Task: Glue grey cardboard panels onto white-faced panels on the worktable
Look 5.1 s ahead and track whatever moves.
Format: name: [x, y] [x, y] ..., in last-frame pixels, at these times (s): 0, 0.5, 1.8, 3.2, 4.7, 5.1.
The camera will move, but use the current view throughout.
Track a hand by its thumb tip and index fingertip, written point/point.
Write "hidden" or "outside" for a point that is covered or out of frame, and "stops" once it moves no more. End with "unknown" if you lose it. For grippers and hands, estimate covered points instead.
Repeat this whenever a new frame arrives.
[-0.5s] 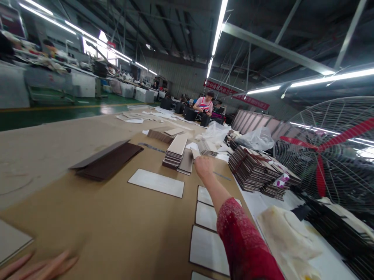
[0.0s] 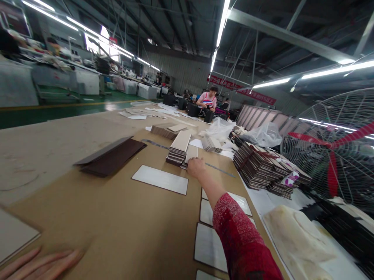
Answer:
white-faced panel: [160, 180] [154, 178] [106, 270] outside outside outside
grey cardboard sheet: [14, 235] [14, 235] outside hidden [129, 267] [121, 268]
right hand: [188, 166]/[190, 162] [158, 190]/[164, 176] outside outside outside/[156, 250] outside/[147, 247]

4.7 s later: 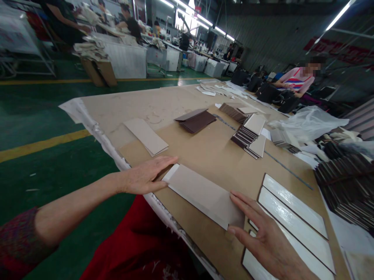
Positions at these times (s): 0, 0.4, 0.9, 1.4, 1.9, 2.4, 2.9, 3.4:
grey cardboard sheet: [205, 195] [198, 191] [197, 192] [198, 192] [194, 190] stops
left hand: [167, 184]/[179, 161] [167, 184]/[179, 161] [167, 182]/[179, 162] [167, 181]/[179, 169] [167, 180]/[179, 171] [168, 179]/[179, 172] [168, 182]/[181, 172] [178, 210]/[192, 184]
right hand: [232, 222]/[229, 196] [225, 215]/[221, 191] [222, 215]/[219, 192] [220, 216]/[218, 192] [218, 222]/[217, 196] [217, 222]/[216, 196] [222, 217]/[215, 198] [208, 218]/[203, 197]

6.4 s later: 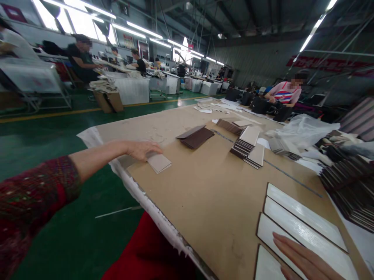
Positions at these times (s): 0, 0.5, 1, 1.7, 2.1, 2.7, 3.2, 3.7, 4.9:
white-faced panel: [270, 267] [270, 267] [270, 267] [270, 267] outside outside [220, 249] [217, 247] hidden
grey cardboard sheet: [155, 159] [158, 155] [166, 159] [329, 238] outside outside outside outside outside
left hand: [145, 160]/[162, 154] [147, 155]/[160, 149] [158, 160]/[170, 158] [253, 248]/[276, 220] outside/[283, 276] outside/[246, 250] [222, 273]/[237, 233] [220, 268]/[235, 230] [219, 261]/[232, 240]

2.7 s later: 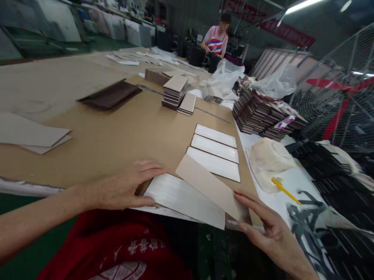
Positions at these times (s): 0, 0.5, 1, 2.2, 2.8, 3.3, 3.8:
white-faced panel: [184, 200] [152, 184] [150, 184] hidden hidden hidden hidden
grey cardboard sheet: [212, 187] [188, 189] [179, 185] [179, 187] [180, 188] [176, 188] [181, 189]
left hand: [154, 200]/[168, 173] [147, 197]/[158, 165] [145, 195]/[157, 164] [147, 191]/[158, 172] [150, 189]/[158, 173] [152, 192]/[160, 179] [153, 212]/[166, 184]
right hand: [241, 219]/[236, 195] [221, 208]/[214, 189] [212, 202]/[206, 183] [210, 208]/[204, 186] [209, 209]/[204, 187] [203, 211]/[201, 189] [207, 223]/[208, 194]

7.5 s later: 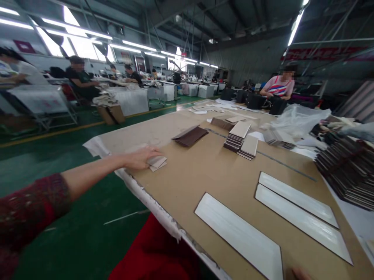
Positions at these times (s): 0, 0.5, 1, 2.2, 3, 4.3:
white-faced panel: [240, 236] [240, 236] [234, 232] [230, 249] [228, 250] [220, 249]
grey cardboard sheet: [153, 159] [167, 166] [185, 176] [236, 231] [234, 229] [230, 226]

